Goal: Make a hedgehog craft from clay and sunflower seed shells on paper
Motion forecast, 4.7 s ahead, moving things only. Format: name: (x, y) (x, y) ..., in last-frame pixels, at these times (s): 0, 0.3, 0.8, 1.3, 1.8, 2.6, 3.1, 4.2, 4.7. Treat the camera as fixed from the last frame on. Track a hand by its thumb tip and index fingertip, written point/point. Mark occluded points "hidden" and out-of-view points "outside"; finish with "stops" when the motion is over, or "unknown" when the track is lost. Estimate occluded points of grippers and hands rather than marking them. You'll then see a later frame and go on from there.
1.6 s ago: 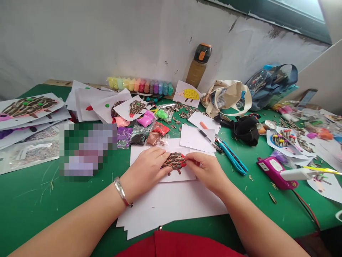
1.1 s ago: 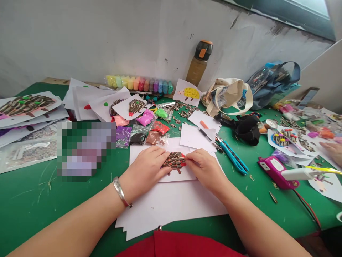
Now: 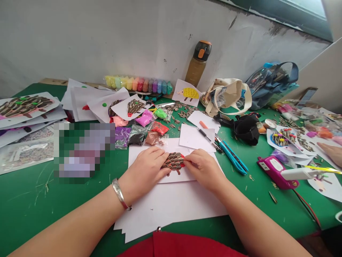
sunflower seed shell: hidden hidden hidden hidden (190, 134) (187, 163) (183, 163) stops
right hand: (186, 160)/(183, 166) (186, 160)/(184, 165) (186, 158)/(182, 165) (185, 159)/(181, 165) (187, 133)/(183, 139) (192, 162)/(185, 163) (189, 165)/(182, 162) (188, 165)/(183, 166) (187, 165)/(182, 168)

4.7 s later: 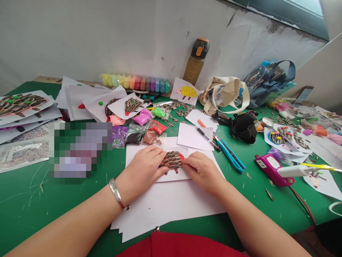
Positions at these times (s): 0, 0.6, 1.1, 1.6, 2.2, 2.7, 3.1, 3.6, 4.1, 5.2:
sunflower seed shell: hidden hidden hidden hidden (182, 144) (183, 152) (181, 152) (179, 152) (180, 153) hidden
sunflower seed shell: hidden hidden hidden hidden hidden (183, 141) (183, 141) (183, 141) (183, 141) (183, 154)
right hand: (185, 164)/(180, 167) (186, 161)/(178, 160) (185, 131)/(180, 136) (169, 126)/(165, 127) (188, 146)/(185, 148) (186, 152)/(183, 154) (186, 152)/(182, 156) (183, 153)/(180, 155) (184, 153)/(182, 158) (187, 155)/(185, 157)

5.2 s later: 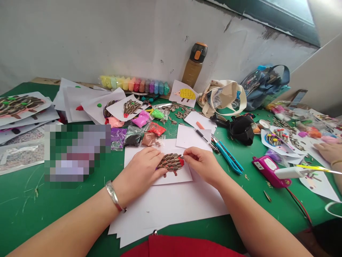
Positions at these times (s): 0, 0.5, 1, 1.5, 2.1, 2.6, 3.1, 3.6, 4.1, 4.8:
sunflower seed shell: hidden hidden hidden hidden hidden (180, 118) (184, 160) stops
right hand: (186, 157)/(183, 160) (186, 156)/(183, 160) (185, 156)/(184, 158) (185, 157)/(185, 163) (189, 130)/(186, 136) (184, 121)/(180, 123) (189, 162)/(185, 163) (189, 160)/(183, 161) (187, 160)/(181, 163) (187, 160)/(184, 164)

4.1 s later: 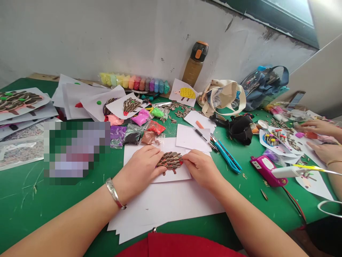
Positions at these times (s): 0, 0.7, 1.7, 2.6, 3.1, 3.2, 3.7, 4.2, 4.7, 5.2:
sunflower seed shell: hidden hidden (173, 122) (188, 161) (184, 162) stops
left hand: (166, 167)/(164, 161) (166, 167)/(165, 160) (166, 167)/(164, 160) (162, 158)/(162, 158) (161, 159)/(161, 155) (161, 158)/(162, 155) (160, 157)/(161, 154) (157, 154)/(160, 152) stops
right hand: (186, 159)/(180, 162) (186, 159)/(183, 163) (180, 123)/(176, 128) (189, 159)/(188, 162) (190, 162)/(184, 163) (189, 162)/(184, 164) (189, 161)/(185, 166) (186, 161)/(182, 165) (191, 162)/(189, 165) (188, 161)/(186, 166)

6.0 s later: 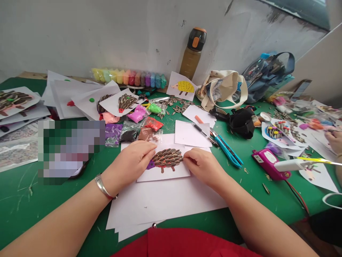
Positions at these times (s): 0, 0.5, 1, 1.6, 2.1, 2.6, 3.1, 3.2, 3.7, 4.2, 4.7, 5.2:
small plastic bag of green clay: (155, 108) (155, 108) (155, 108) (155, 108) (155, 108) (155, 108) (155, 108) (155, 108) (153, 108) (151, 106) (153, 147) (152, 152)
left hand: (154, 150)/(158, 149) (159, 155)/(159, 157) (156, 153)/(161, 155) (149, 149)/(155, 147) (149, 149)/(154, 153) (143, 142)/(149, 141) (140, 139)/(146, 139) (140, 140)/(147, 139) (141, 141)/(148, 142) (137, 136)/(140, 125) (149, 140)/(150, 135) (154, 145)/(155, 145)
right hand: (187, 158)/(184, 163) (186, 159)/(184, 164) (186, 159)/(184, 164) (171, 138)/(164, 143) (162, 123)/(157, 129) (159, 132)/(160, 136) (158, 130)/(157, 133) (157, 128)/(156, 131) (160, 107)/(158, 105) (162, 109)/(158, 111) (161, 139)/(160, 139) (161, 142)/(167, 149)

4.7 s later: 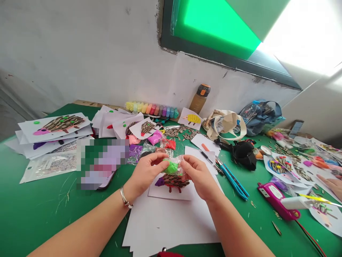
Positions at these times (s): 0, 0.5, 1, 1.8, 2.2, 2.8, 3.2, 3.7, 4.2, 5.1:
small plastic bag of green clay: (173, 167) (172, 172) (170, 173) (172, 174) (173, 174) (170, 172) stops
left hand: (171, 161)/(169, 157) (174, 166)/(173, 166) (174, 167)/(172, 166) (176, 173)/(174, 169) (179, 173)/(177, 171) (176, 168)/(175, 167) (179, 172)/(178, 173) (177, 169)/(176, 168) stops
right hand: (180, 161)/(178, 160) (181, 163)/(183, 170) (179, 174)/(179, 175) (182, 177)/(182, 179) (182, 175)/(182, 177) (182, 172)/(174, 170) (180, 176)/(173, 173) (180, 174)/(175, 172) stops

